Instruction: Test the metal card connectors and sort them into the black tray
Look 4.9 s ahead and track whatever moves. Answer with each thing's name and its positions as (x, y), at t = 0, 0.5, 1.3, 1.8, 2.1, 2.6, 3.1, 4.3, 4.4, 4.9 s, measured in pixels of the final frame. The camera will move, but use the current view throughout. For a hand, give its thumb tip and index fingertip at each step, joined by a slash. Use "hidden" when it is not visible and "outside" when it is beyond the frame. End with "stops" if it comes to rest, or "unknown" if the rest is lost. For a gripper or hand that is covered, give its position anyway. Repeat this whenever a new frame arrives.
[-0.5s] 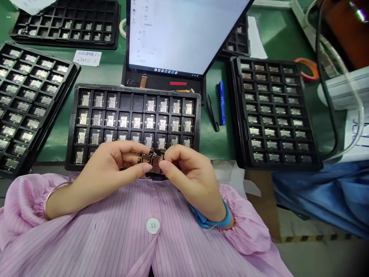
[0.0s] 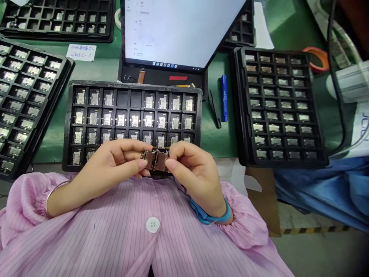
metal card connector: (148, 159) (150, 162) (150, 162) (150, 162) (145, 162) (121, 92) (138, 98) stops
metal card connector: (161, 161) (164, 163) (163, 162) (164, 164) (161, 163) (142, 94) (153, 99) stops
metal card connector: (149, 102) (149, 102) (149, 102) (149, 102) (149, 102) (149, 102) (149, 102) (130, 140) (124, 161) (172, 158)
metal card connector: (163, 102) (163, 102) (163, 102) (163, 102) (163, 102) (163, 102) (163, 102) (201, 126) (203, 145) (189, 164)
left hand: (151, 161)/(154, 151) (150, 161)/(162, 152) (150, 159)/(161, 155) (151, 160)/(158, 156) (150, 156)/(151, 157) (124, 93)/(118, 92) (140, 97)/(138, 94) (130, 145)/(124, 144) (120, 165)/(113, 162) (187, 165)/(176, 158)
right hand: (164, 158)/(174, 169) (166, 160)/(177, 168) (166, 158)/(177, 168) (166, 159)/(178, 170) (169, 160)/(181, 173) (143, 93)/(146, 98) (175, 91)/(175, 93) (200, 127)/(201, 127) (207, 147)/(210, 148) (193, 163)/(195, 169)

